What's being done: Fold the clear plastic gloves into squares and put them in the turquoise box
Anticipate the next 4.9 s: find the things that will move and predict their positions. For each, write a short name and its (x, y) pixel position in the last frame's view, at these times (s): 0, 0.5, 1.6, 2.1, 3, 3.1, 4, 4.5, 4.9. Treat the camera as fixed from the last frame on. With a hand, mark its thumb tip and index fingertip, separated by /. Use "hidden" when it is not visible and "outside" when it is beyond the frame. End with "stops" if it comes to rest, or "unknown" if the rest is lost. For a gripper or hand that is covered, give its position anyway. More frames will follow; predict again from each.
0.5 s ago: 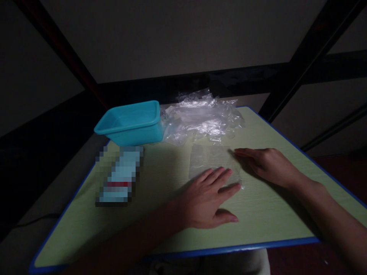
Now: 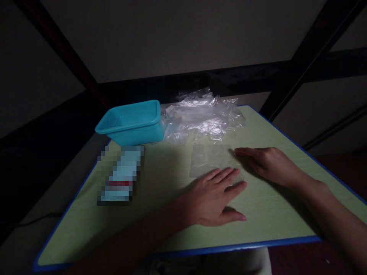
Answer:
clear plastic glove: (212, 163) (217, 165) (209, 162) (204, 165) (204, 165) (204, 165) (204, 165) (206, 166) (207, 163)
left hand: (248, 223)/(244, 184) (219, 183)/(214, 158) (189, 166)/(187, 155) (204, 170)/(199, 154) (206, 170)/(198, 154) (205, 171)/(198, 154) (192, 178)/(196, 177) (196, 189)/(198, 175) (192, 179)/(195, 175)

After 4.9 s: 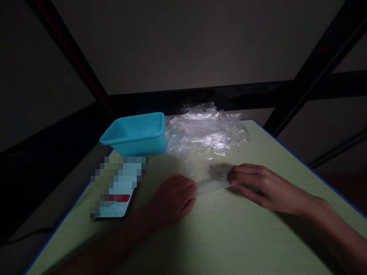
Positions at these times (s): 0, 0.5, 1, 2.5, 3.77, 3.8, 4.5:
clear plastic glove: (210, 180) (224, 191) (211, 200) (205, 201) (205, 199) stops
left hand: (194, 197)/(196, 193) (193, 194)/(197, 197) (186, 176)/(184, 173) (182, 173)/(177, 153) (189, 188)/(192, 182) (189, 188)/(192, 181) (175, 179)/(181, 170)
right hand: (233, 186)/(231, 193) (246, 183)/(249, 191) (219, 174)/(224, 176) (242, 207)/(233, 207) (223, 179)/(221, 184) (223, 179)/(221, 184) (213, 191)/(200, 170)

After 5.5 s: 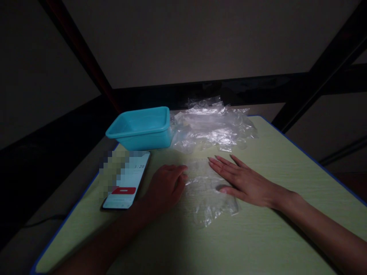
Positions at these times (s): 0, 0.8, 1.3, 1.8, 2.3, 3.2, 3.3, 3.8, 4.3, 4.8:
left hand: (183, 175)/(189, 170) (192, 188)/(202, 183) (194, 186)/(200, 183) (193, 186)/(200, 184) (200, 199)/(210, 199) (202, 198)/(210, 199) (202, 198)/(210, 198) (205, 199)/(209, 200) (207, 205)/(211, 199) (201, 193)/(212, 192)
right hand: (219, 192)/(208, 165) (223, 195)/(207, 170) (229, 214)/(207, 174) (238, 216)/(211, 172) (243, 212)/(238, 212) (239, 213)/(239, 219) (238, 213)/(241, 219) (243, 215)/(244, 220) (244, 210)/(242, 217) (234, 200)/(223, 195)

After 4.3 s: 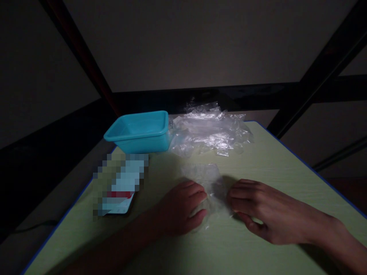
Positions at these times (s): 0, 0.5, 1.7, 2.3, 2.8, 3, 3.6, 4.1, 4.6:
clear plastic glove: (211, 196) (210, 196) (207, 189) (207, 184) (206, 182) (206, 181) (202, 175) stops
left hand: (204, 210)/(208, 204) (198, 197)/(209, 196) (194, 223)/(203, 187) (192, 198)/(200, 185) (189, 192)/(198, 182) (186, 189)/(193, 176) (179, 189)/(188, 172) (181, 187)/(182, 164) (183, 185)/(184, 164)
right hand: (241, 215)/(239, 222) (231, 205)/(220, 199) (226, 196)/(212, 191) (228, 196)/(216, 193) (228, 190)/(222, 195) (225, 184)/(227, 193) (218, 170)/(227, 182) (217, 169)/(222, 178) (221, 169)/(217, 158)

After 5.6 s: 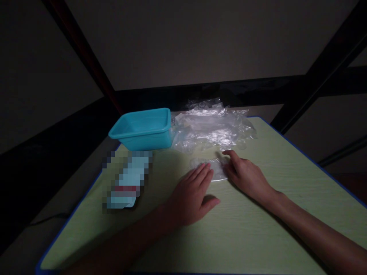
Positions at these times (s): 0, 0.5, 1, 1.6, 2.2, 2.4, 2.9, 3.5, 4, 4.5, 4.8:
left hand: (218, 201)/(215, 173) (219, 202)/(217, 176) (219, 202)/(217, 176) (214, 204)/(214, 177) (218, 210)/(212, 175) (246, 207)/(227, 167) (234, 199)/(211, 164) (211, 188)/(197, 162) (208, 187)/(203, 163) (206, 185)/(213, 183) (207, 186)/(214, 178)
right hand: (228, 166)/(222, 154) (229, 167)/(223, 155) (230, 165)/(221, 161) (214, 196)/(210, 165) (214, 196)/(213, 163) (216, 195)/(211, 165) (218, 198)/(214, 162) (215, 195)/(211, 162) (228, 181)/(220, 177) (231, 178)/(223, 182) (232, 175)/(224, 179)

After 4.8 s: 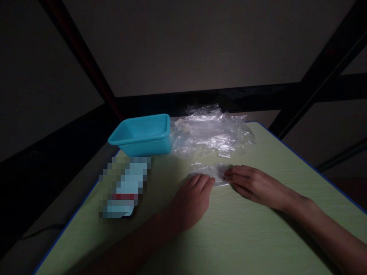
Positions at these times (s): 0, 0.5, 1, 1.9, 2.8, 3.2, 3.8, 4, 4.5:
clear plastic glove: (211, 175) (218, 183) (230, 207) (219, 195) (211, 182) (214, 184) (214, 182) (215, 181) (219, 193)
left hand: (207, 193)/(214, 185) (210, 194)/(215, 183) (221, 197)/(218, 205) (210, 190)/(206, 198) (205, 178)/(208, 182) (205, 179)/(207, 182) (204, 180)/(203, 177) (202, 179)/(203, 179) (202, 179)/(201, 170)
right hand: (231, 182)/(224, 185) (234, 181)/(228, 184) (230, 174)/(227, 162) (229, 161)/(219, 171) (217, 178)/(224, 185) (217, 183)/(220, 182) (220, 179)/(223, 184) (221, 181)/(226, 187) (226, 180)/(220, 180)

